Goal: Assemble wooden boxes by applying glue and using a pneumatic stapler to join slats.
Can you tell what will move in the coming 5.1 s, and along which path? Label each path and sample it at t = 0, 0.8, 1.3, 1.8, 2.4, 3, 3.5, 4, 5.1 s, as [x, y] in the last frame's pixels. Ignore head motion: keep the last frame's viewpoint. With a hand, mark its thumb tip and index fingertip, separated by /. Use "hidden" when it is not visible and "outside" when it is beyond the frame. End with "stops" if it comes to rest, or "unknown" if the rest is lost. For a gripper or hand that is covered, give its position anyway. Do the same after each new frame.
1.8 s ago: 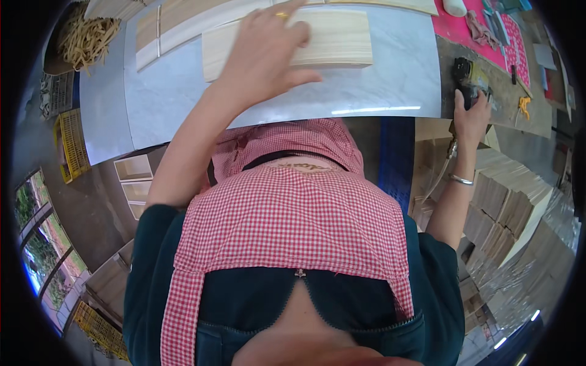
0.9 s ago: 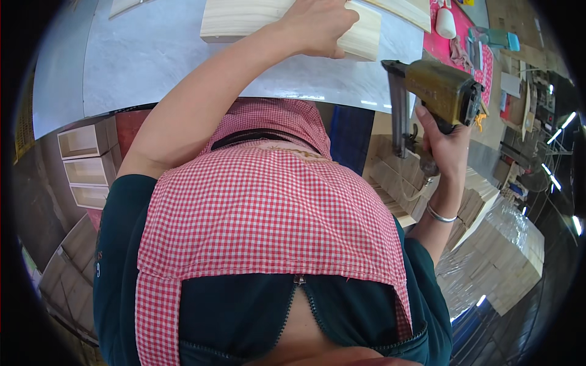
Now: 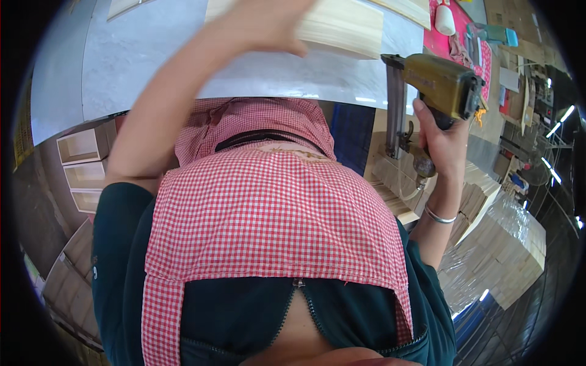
open wooden box: [307, 22] [324, 35] [327, 36] [353, 30] [368, 25] [220, 62] [269, 18] [314, 17] [317, 21]
gold pneumatic stapler: [436, 93] [416, 94] [419, 97] [399, 91] [405, 86] [398, 85] [445, 106] [427, 81] [434, 58]
left hand: [304, 63]/[300, 29] [291, 62]/[285, 31] [291, 61]/[288, 30] [299, 65]/[302, 30] [318, 51]/[321, 19] [218, 152]/[174, 118] [202, 40]/[186, 31] [170, 28]/[163, 33] [149, 31]/[154, 30]
right hand: [416, 104]/[422, 107] [398, 111]/[403, 109] [398, 111]/[403, 112] [380, 118]/[388, 102] [379, 111]/[390, 95] [383, 104]/[394, 92] [432, 123]/[441, 106] [418, 102]/[426, 85] [427, 84]/[435, 60]

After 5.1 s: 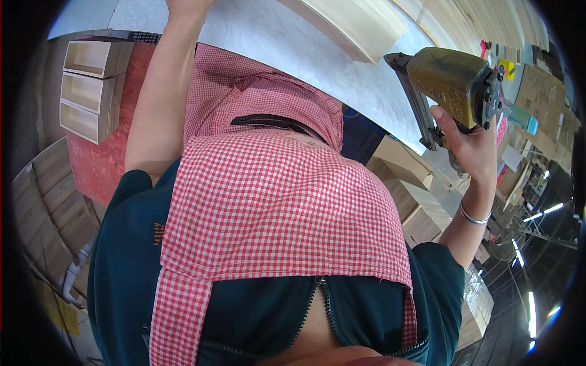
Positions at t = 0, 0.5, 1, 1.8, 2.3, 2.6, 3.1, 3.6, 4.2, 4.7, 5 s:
open wooden box: [346, 20] [346, 21] [346, 22] [345, 23] [349, 20] [349, 21] [349, 17] [357, 44] [371, 50] [359, 46] [353, 43]
gold pneumatic stapler: [447, 90] [442, 90] [442, 85] [452, 75] [443, 88] [440, 89] [449, 97] [452, 133] [446, 124] [430, 126] [387, 120]
right hand: [432, 111]/[447, 92] [426, 114]/[442, 93] [428, 105]/[442, 87] [438, 92]/[449, 76] [428, 113]/[446, 91] [422, 114]/[440, 91] [429, 120]/[445, 101] [432, 145]/[443, 138] [423, 136]/[430, 132] [399, 143]/[417, 130] [347, 148]/[374, 126]

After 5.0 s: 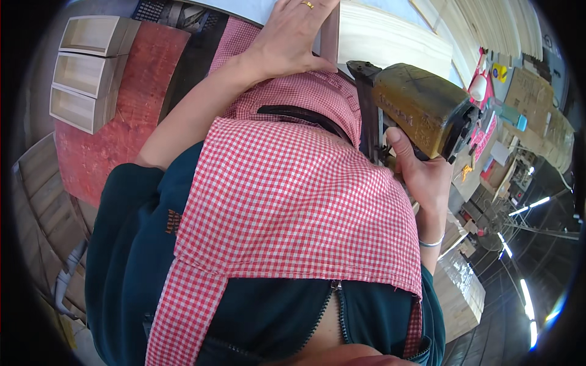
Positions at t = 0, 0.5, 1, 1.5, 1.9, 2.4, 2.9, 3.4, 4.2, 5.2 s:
open wooden box: [389, 41] [389, 41] [387, 28] [390, 29] [389, 30] [388, 31] [390, 31] [390, 18] outside outside
gold pneumatic stapler: [419, 112] [412, 109] [414, 71] [409, 62] [411, 64] [414, 63] [426, 68] [474, 135] [452, 125] [458, 140]
right hand: [386, 135]/[405, 116] [384, 135]/[404, 120] [392, 105]/[409, 90] [390, 100]/[401, 99] [391, 109]/[406, 91] [394, 109]/[409, 94] [412, 99]/[421, 99] [456, 141]/[460, 141] [449, 126]/[458, 130] [393, 88]/[401, 80]

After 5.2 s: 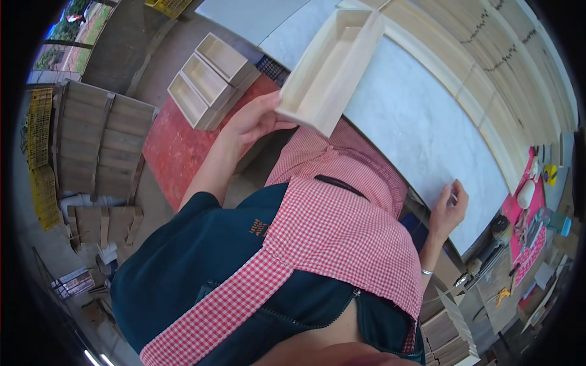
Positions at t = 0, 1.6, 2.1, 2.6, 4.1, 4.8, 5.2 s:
open wooden box: [331, 71] [312, 78] [314, 81] [304, 72] [382, 69] [414, 32] [382, 50]
left hand: [280, 99]/[294, 92] [249, 93]/[266, 97] [250, 96]/[266, 99] [242, 104]/[257, 91] [316, 72]/[334, 66] [378, 23]/[395, 22] outside
right hand: [447, 188]/[456, 182] [421, 169]/[429, 160] unknown

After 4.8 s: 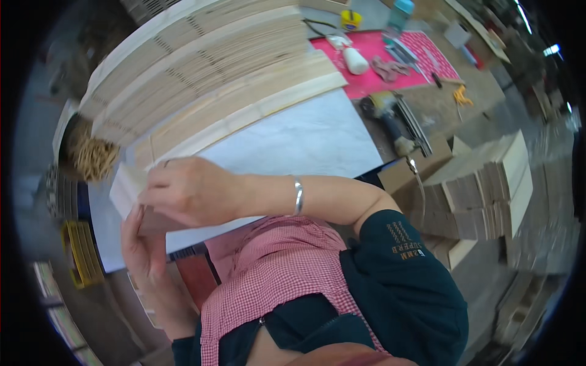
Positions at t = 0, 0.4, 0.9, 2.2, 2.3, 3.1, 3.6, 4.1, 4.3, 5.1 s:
open wooden box: [142, 199] [164, 203] [163, 203] [163, 194] [162, 192] [157, 194] [158, 194] [161, 191] stops
small wood-handled hammer: [446, 81] [446, 81] [446, 81] [403, 74] [379, 72] [136, 175] [148, 189] [131, 163] [145, 181] [147, 181]
left hand: [137, 214]/[141, 197] [114, 207]/[126, 190] [120, 210]/[129, 202] [147, 195]/[155, 177] [148, 188]/[160, 173] [139, 188]/[164, 173] stops
right hand: [165, 205]/[150, 196] [342, 66]/[346, 55] [431, 97]/[435, 92] [419, 93]/[415, 87] [396, 88]/[391, 80] [194, 159]/[153, 149] [200, 163]/[165, 151] [181, 160]/[142, 148] [192, 164]/[158, 151] [182, 168]/[150, 152]

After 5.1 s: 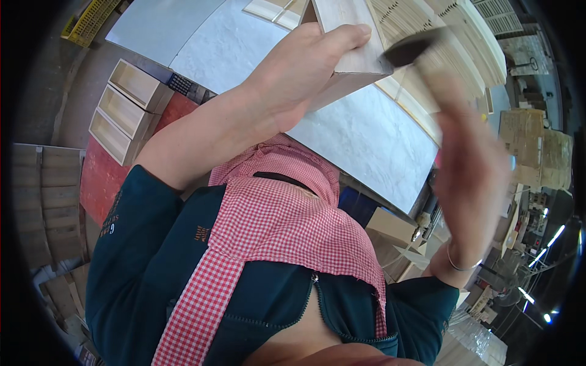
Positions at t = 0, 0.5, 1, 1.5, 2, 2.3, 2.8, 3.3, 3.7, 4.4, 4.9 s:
open wooden box: [348, 53] [348, 52] [343, 57] [314, 84] [294, 92] [293, 93] [295, 97] [293, 90] [296, 93] [308, 59] [317, 77]
gold pneumatic stapler: [429, 203] [429, 203] [429, 203] [429, 203] [429, 203] [429, 203] [429, 203] [429, 203] [436, 186] [446, 184] [419, 174]
small wood-handled hammer: [427, 66] [445, 80] [396, 96] [468, 186] [464, 184] [458, 207] [458, 207] [458, 207] [458, 207] [458, 207] hidden
left hand: [372, 33]/[357, 40] [372, 23]/[369, 37] [367, 22]/[367, 43] [324, 113]/[307, 110] [288, 130]/[285, 98] [281, 131]/[267, 86] [287, 135]/[276, 85] [288, 132]/[275, 83] [291, 129]/[279, 91] [322, 87]/[291, 67] [328, 103]/[300, 75]
right hand: [457, 113]/[459, 71] [437, 123]/[443, 80] [421, 129]/[426, 90] [453, 180]/[457, 182] [461, 187]/[467, 189] [353, 139]/[370, 111] [289, 134]/[308, 116] [290, 133]/[308, 113] [425, 175]/[439, 177] [439, 192]/[448, 195] [383, 189]/[395, 173]

